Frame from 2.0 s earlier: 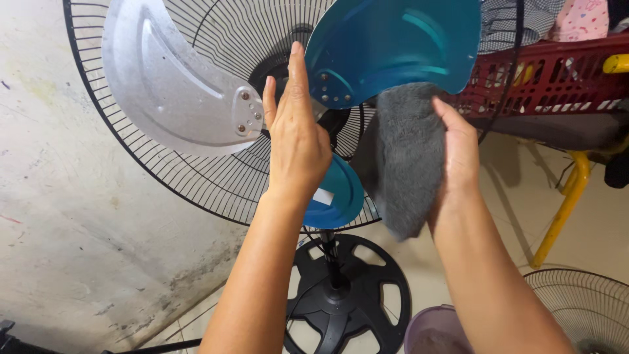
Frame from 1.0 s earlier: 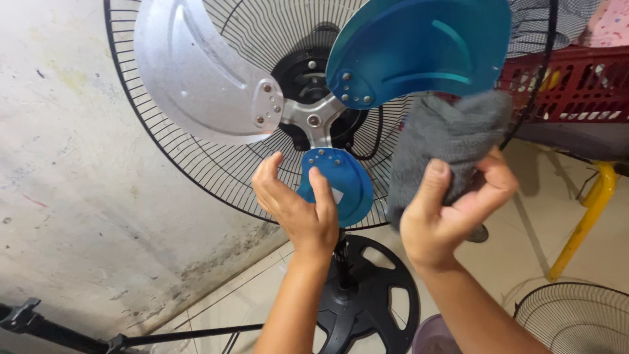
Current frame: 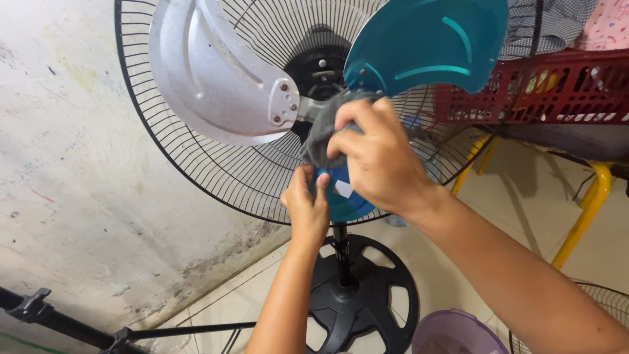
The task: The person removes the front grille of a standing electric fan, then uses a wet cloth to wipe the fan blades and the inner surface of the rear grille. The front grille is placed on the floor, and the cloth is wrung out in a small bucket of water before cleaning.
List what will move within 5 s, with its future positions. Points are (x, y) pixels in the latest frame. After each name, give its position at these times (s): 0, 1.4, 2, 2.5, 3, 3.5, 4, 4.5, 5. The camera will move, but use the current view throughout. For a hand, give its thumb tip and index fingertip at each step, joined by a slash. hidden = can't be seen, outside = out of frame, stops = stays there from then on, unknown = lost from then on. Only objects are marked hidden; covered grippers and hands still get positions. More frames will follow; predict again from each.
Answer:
dark gray cloth: (332, 126) (382, 118) (402, 108) (399, 161) (384, 199) (356, 183) (353, 194) (501, 124) (463, 154)
black standing fan with rear grille: (319, 74) (319, 74) (319, 74) (319, 74) (319, 74) (319, 74) (334, 78) (321, 73) (323, 77)
left hand: (326, 174)/(314, 169) (320, 165)/(326, 167) (317, 165)/(321, 173) (303, 163)/(294, 168) (288, 152)/(280, 146) (211, 221)/(214, 218) (303, 223)/(301, 221) (304, 215)/(297, 215) (386, 203)/(357, 182)
right hand: (351, 148)/(329, 145) (369, 164)/(364, 150) (406, 147)/(384, 142) (404, 188)/(389, 184) (360, 218)/(350, 215) (338, 201)/(322, 176) (369, 210)/(357, 206) (532, 140)/(530, 123) (485, 130)/(482, 104)

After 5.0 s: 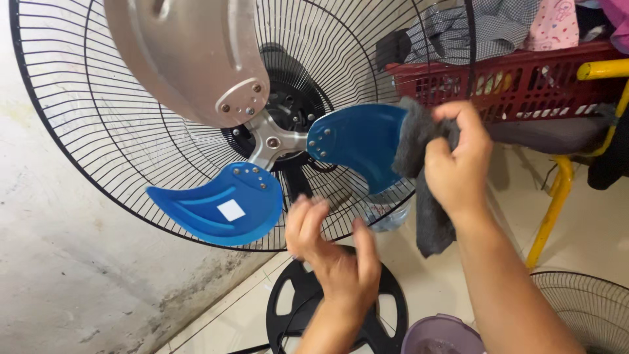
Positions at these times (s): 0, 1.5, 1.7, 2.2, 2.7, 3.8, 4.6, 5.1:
dark gray cloth: (425, 167) (380, 115) (443, 50) (424, 128) (402, 161) (411, 119) (418, 90) (334, 66)
blue and silver fan blade assembly: (273, 144) (281, 133) (284, 131) (283, 133) (279, 136) (284, 137) (287, 139) (290, 145)
left hand: (355, 226)/(324, 210) (352, 158)/(344, 139) (357, 162)/(350, 141) (355, 161)/(348, 140) (353, 163)/(346, 142) (350, 172)/(347, 155) (353, 172)/(348, 156) (350, 177)/(344, 164)
right hand: (442, 141)/(436, 117) (386, 136)/(373, 133) (432, 76)/(418, 55) (431, 136)/(412, 128) (397, 159)/(371, 157) (417, 132)/(393, 119) (432, 117)/(424, 94) (360, 106)/(335, 97)

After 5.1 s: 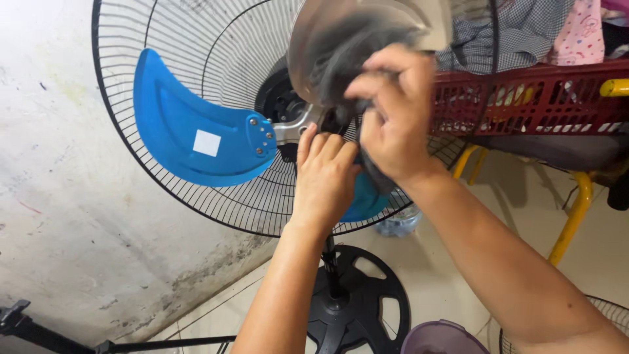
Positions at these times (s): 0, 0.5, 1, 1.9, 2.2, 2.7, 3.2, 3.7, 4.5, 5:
dark gray cloth: (354, 64) (349, 61) (338, 1) outside outside outside (192, 7) outside (214, 35) outside
blue and silver fan blade assembly: (307, 131) (307, 130) (307, 157) outside (264, 5) (257, 26) stops
black standing fan with rear grille: (293, 103) (293, 103) (293, 103) (293, 103) (293, 103) (293, 103) (305, 89) (298, 73) (279, 10) outside
left hand: (358, 170)/(354, 157) (354, 161)/(350, 154) (345, 162)/(348, 134) outside outside outside outside/(191, 5) outside (162, 11)/(183, 39) outside
right hand: (374, 103)/(352, 92) (359, 100)/(339, 78) (357, 26)/(344, 8) outside outside unknown

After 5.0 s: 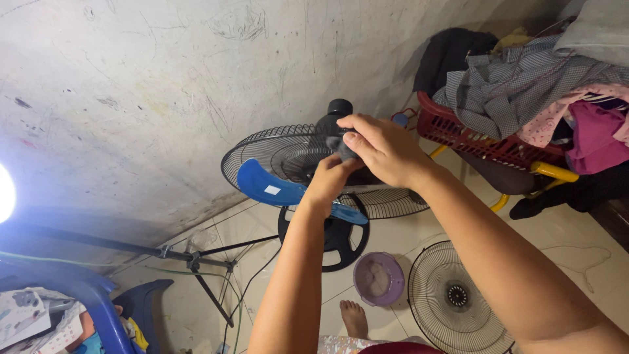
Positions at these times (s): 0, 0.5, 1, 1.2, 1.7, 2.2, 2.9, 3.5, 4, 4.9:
dark gray cloth: (342, 152) (299, 165) (335, 139) (344, 147) (364, 147) (384, 156) (297, 173) (281, 200) (284, 220) (268, 236)
blue and silver fan blade assembly: (329, 195) (329, 195) (329, 195) (329, 195) (329, 195) (329, 195) (329, 195) (329, 195) (309, 192) (313, 195)
black standing fan with rear grille: (332, 157) (339, 156) (340, 159) (338, 159) (338, 155) (338, 157) (331, 158) (331, 158) (321, 157) (315, 158)
left hand: (357, 159)/(361, 158) (277, 160)/(272, 166) (350, 149)/(352, 144) (371, 163)/(357, 168) (382, 160)/(368, 164) (389, 168)/(379, 170) (295, 179)/(298, 179) (257, 197)/(267, 198) (251, 192)/(248, 170) (224, 192)/(210, 176)
right hand: (349, 136)/(342, 125) (352, 142)/(344, 128) (360, 131)/(345, 119) (357, 138)/(343, 125) (443, 162)/(448, 149) (399, 183)/(414, 141) (380, 176)/(378, 171) (280, 219)/(289, 189) (282, 227)/(298, 203) (277, 231)/(292, 219)

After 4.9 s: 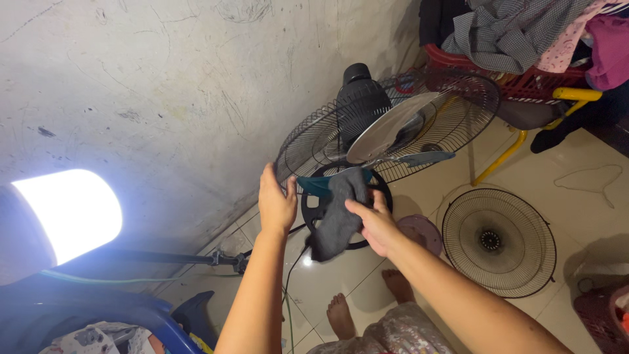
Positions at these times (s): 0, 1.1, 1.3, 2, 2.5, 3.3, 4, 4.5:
dark gray cloth: (339, 211) (357, 205) (384, 171) (410, 130) (384, 133) (444, 140) (404, 148) (421, 119)
blue and silver fan blade assembly: (371, 163) (371, 163) (376, 161) (370, 157) (370, 157) (406, 150) (401, 149) (397, 151)
black standing fan with rear grille: (368, 123) (370, 116) (368, 117) (366, 115) (365, 112) (386, 109) stops
left hand: (289, 174)/(270, 161) (288, 170)/(273, 153) (315, 153)/(299, 124) (299, 148)/(307, 120) (299, 144)/(308, 124) (370, 141)/(359, 133) (367, 137)/(368, 149) (363, 136)/(364, 151)
right hand: (350, 203)/(357, 190) (365, 213)/(373, 195) (384, 171)/(391, 155) (428, 130)/(440, 112) (401, 121)/(406, 102) (452, 131)/(463, 116) (404, 177)/(396, 154) (417, 134)/(422, 102)

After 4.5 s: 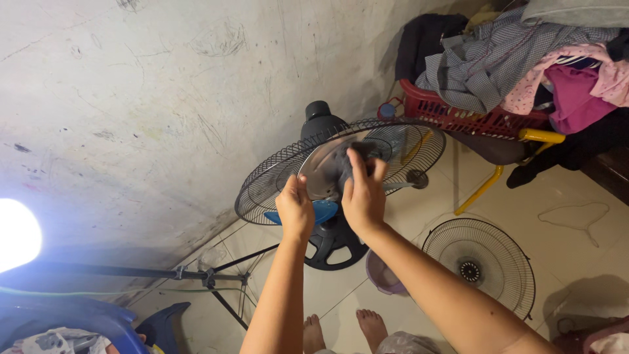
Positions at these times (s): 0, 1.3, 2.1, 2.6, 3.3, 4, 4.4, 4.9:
dark gray cloth: (354, 165) (351, 185) (364, 228) (351, 256) (366, 262) (363, 248) (366, 207) (358, 176)
left hand: (303, 177)/(305, 190) (301, 178)/(302, 191) (341, 224)/(342, 214) (357, 225)/(356, 232) (360, 245)/(361, 246) (350, 213)/(344, 210) (304, 200)/(284, 189) (301, 185)/(306, 185)
right hand: (351, 178)/(353, 150) (344, 186)/(362, 181) (394, 201)/(366, 194) (374, 242)/(353, 214) (381, 207)/(376, 198) (371, 220)/(355, 196) (357, 202)/(360, 177) (359, 191)/(355, 174)

